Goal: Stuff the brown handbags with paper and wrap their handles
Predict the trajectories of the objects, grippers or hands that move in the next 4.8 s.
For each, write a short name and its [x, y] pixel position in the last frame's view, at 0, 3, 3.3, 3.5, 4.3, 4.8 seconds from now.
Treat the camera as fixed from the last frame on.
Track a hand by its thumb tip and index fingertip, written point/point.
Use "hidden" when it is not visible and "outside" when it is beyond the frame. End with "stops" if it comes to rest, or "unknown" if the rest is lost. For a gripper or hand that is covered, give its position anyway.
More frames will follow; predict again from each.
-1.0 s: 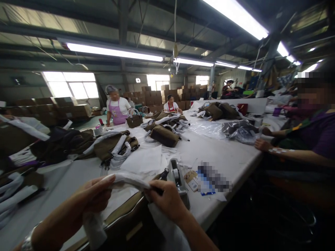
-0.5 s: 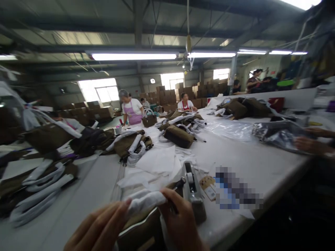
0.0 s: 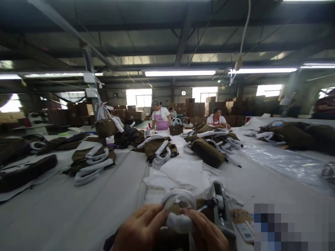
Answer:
brown handbag with white-wrapped handles: [175, 234] hidden hidden [174, 212] [167, 212] [167, 225]
white serrated handle tie: hidden [192, 221] [195, 206] [187, 194] [171, 196] [183, 201]

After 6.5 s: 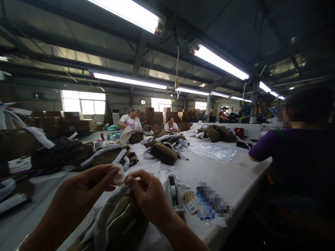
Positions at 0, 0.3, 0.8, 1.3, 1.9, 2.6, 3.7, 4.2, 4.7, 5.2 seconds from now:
brown handbag with white-wrapped handles: [123, 224] [115, 237] [117, 231] [121, 230] [119, 231] [121, 229] [112, 240] [117, 240] [109, 226] [121, 212]
white serrated handle tie: [119, 176] [116, 178] [125, 208] [122, 177] [131, 204] [121, 180] [121, 186] [126, 188] [126, 188] hidden
left hand: [119, 176]/[117, 171] [114, 172]/[111, 169] [124, 181]/[122, 184] [125, 175]/[123, 172] [127, 179]/[125, 187] [125, 176]/[122, 175] [122, 176]/[121, 160] [116, 172]/[120, 178] [119, 158]/[113, 161] [127, 166]/[121, 164]
right hand: [128, 180]/[124, 184] [147, 183]/[144, 185] [124, 217]/[128, 196] [131, 196]/[122, 192] [130, 208]/[127, 194] [127, 193]/[122, 195] [124, 181]/[121, 181] [157, 193]/[152, 188] [168, 218]/[162, 216] [162, 230]/[156, 225]

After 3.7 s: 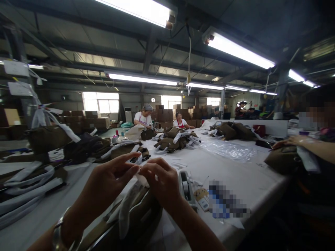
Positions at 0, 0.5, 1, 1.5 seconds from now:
brown handbag with white-wrapped handles: [133, 222] [137, 222] [129, 210] [139, 200]
left hand: [140, 167]/[138, 153] [134, 164]/[137, 170] [135, 152]/[130, 154] [143, 159]/[136, 157]
right hand: [142, 171]/[139, 171] [171, 186]/[166, 181] [182, 211]/[176, 208] [177, 221]/[170, 215]

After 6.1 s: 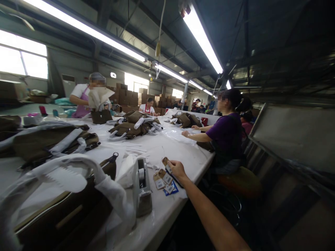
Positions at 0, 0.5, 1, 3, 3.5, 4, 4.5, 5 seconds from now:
brown cardboard hang tag: [167, 165] [170, 147] [151, 175] hidden hidden hidden outside outside
right hand: [165, 161]/[166, 166] [169, 146]/[170, 145] [148, 170]/[143, 165] unknown

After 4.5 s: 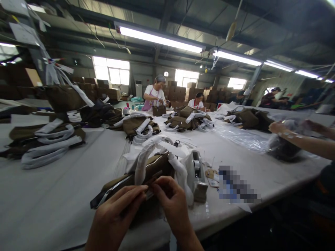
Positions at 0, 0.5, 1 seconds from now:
right hand: [153, 186]/[155, 185] [153, 190]/[152, 187] [149, 192]/[150, 184]

